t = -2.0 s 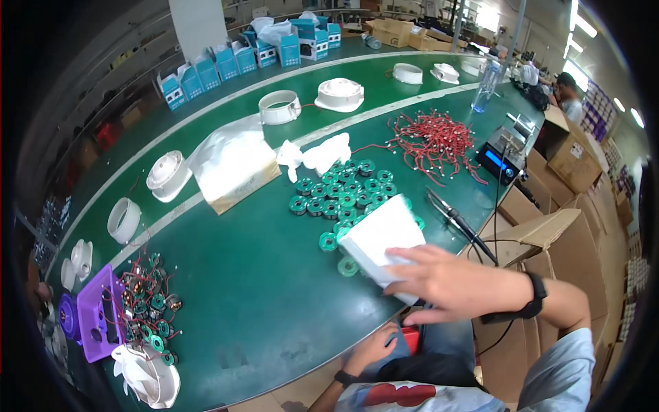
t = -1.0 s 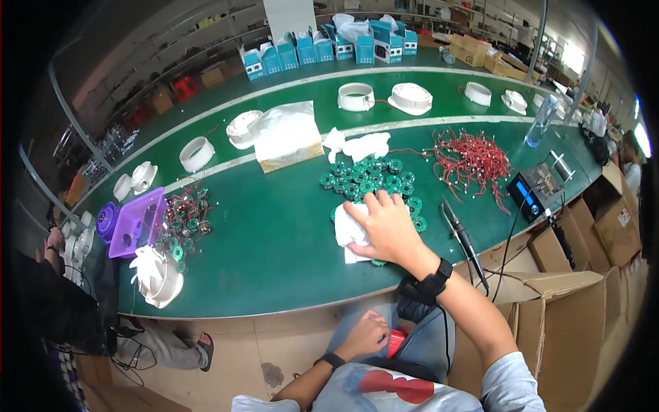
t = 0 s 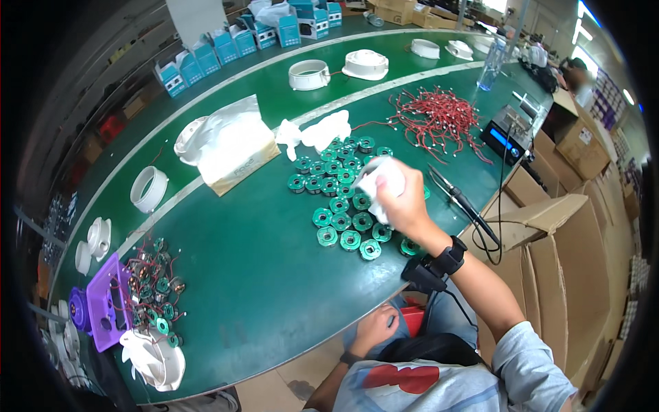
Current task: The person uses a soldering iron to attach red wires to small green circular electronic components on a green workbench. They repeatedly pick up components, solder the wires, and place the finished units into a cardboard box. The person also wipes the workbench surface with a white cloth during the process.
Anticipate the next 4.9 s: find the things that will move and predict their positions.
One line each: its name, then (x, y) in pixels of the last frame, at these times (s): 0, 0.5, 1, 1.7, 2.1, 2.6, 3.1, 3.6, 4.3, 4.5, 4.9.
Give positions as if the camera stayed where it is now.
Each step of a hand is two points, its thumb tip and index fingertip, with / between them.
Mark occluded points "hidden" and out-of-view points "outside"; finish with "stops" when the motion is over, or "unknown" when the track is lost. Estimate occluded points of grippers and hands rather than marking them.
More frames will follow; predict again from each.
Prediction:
white tissue sheet: (379, 183) (548, 221) (587, 303) (525, 305) (574, 267) (576, 272) (369, 222) (373, 225) (368, 227) (366, 224) (346, 229)
bunch of green copper-coil components: hidden (547, 211) (590, 303) (561, 295) (545, 291) hidden hidden hidden hidden hidden hidden
left hand: (396, 318)/(396, 317) (389, 319)/(390, 316) (380, 317)/(380, 312) (375, 314)/(374, 313) (377, 314)/(377, 314) (391, 317)/(389, 316) (392, 319)/(390, 316) stops
right hand: (374, 180)/(370, 174) (556, 189)/(524, 191) (592, 283)/(583, 303) (537, 300)/(535, 297) (585, 274)/(583, 269) (597, 277)/(600, 269) (376, 238)/(372, 197) (387, 275)/(390, 248) (370, 273)/(359, 232) (365, 270)/(353, 223) (350, 266)/(339, 212)

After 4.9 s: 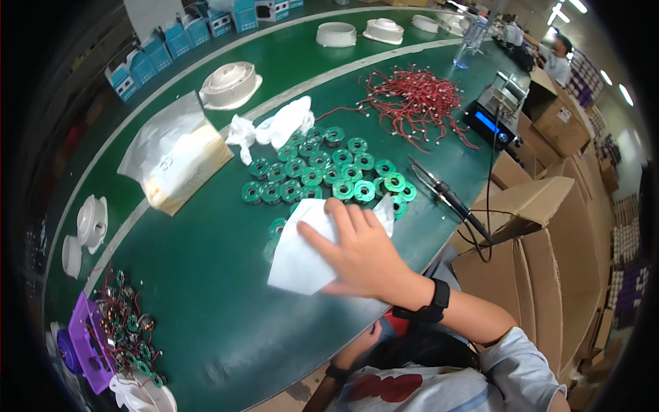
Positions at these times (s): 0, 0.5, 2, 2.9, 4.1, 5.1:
white tissue sheet: (317, 243) (297, 251) (406, 185) (611, 265) (566, 268) (289, 174)
bunch of green copper-coil components: hidden hidden (387, 177) (611, 259) (528, 286) hidden
left hand: (377, 323)/(375, 314) (376, 324)/(375, 323) (375, 321)/(375, 319) (361, 323)/(363, 320) (352, 318)/(350, 317) (377, 319)/(373, 315)
right hand: (327, 283)/(307, 226) (305, 281)/(291, 225) (423, 152)/(378, 141) (621, 254)/(608, 245) (582, 268)/(574, 258) (229, 189)/(252, 142)

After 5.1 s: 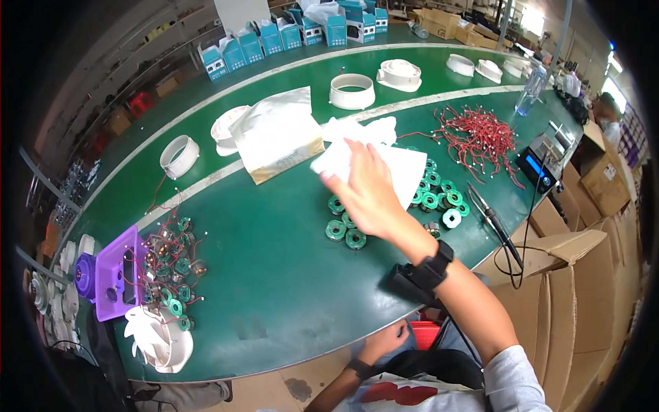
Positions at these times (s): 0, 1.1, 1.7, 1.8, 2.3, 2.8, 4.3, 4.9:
white tissue sheet: (379, 170) (348, 204) (350, 204) (352, 205) (351, 200) (352, 201) (338, 240) (381, 202)
bunch of green copper-coil components: (344, 225) (344, 225) (344, 225) (344, 225) (344, 225) (344, 225) hidden (390, 204)
right hand: (333, 168)/(352, 140) (363, 208)/(360, 201) (363, 217)/(360, 212) (363, 213)/(361, 208) (365, 209)/(367, 205) (369, 203)/(370, 198) (342, 275)/(333, 233) (387, 203)/(384, 182)

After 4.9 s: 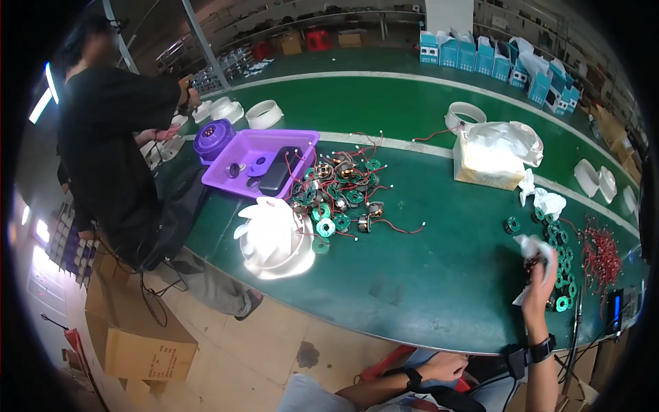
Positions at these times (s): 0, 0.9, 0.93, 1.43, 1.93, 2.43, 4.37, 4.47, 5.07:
white tissue sheet: (533, 260) (613, 312) (617, 330) hidden outside outside (528, 265) (522, 265) (524, 273)
bunch of green copper-coil components: (532, 265) (618, 317) hidden hidden hidden hidden hidden hidden hidden
left hand: (460, 370)/(457, 369) (451, 370)/(451, 367) (450, 370)/(451, 366) (451, 363)/(454, 361) (449, 356)/(448, 355) (444, 356)/(444, 355) (454, 371)/(453, 366) stops

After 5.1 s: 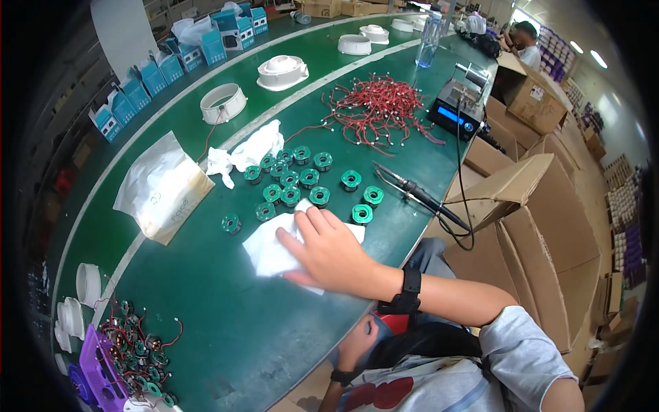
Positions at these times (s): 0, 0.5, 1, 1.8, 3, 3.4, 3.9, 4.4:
white tissue sheet: (286, 245) (289, 246) (288, 244) (348, 203) (520, 260) (524, 259) (567, 210) (557, 186)
bunch of green copper-coil components: hidden hidden hidden (332, 212) hidden (514, 270) hidden hidden
left hand: (373, 322)/(372, 320) (374, 323)/(372, 321) (375, 321)/(373, 318) (373, 321)/(370, 317) (350, 326)/(347, 326) (350, 323)/(348, 323) (362, 322)/(361, 324) (371, 320)/(368, 319)
right hand: (290, 271)/(289, 234) (304, 269)/(305, 241) (302, 262)/(305, 233) (351, 189)/(317, 192) (520, 263)/(521, 268) (528, 249)/(524, 255) (584, 205)/(576, 200) (574, 173)/(564, 158)

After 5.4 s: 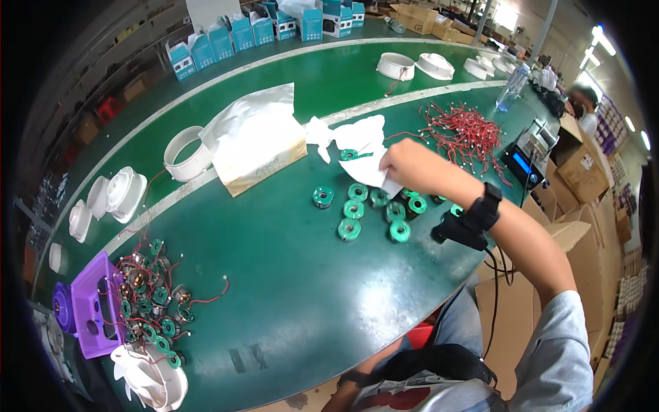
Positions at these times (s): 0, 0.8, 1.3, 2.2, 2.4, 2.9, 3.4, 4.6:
white tissue sheet: (371, 170) (403, 151) (385, 185) (446, 204) (450, 190) (433, 193) (392, 248) (397, 256)
group of green circular components: (379, 204) (379, 223) (368, 232) stops
left hand: (387, 327)/(386, 320) (401, 331)/(397, 320) (395, 334)/(392, 329) (397, 334)/(395, 330) (401, 333)/(398, 329) (398, 336)/(397, 329) (405, 333)/(403, 322) (364, 283)/(348, 265)
right hand: (391, 165)/(386, 163) (413, 136)/(405, 132) (403, 163)/(398, 158) (458, 186)/(453, 177) (458, 177)/(456, 173) (438, 180)/(435, 177) (419, 258)/(410, 230) (433, 270)/(435, 253)

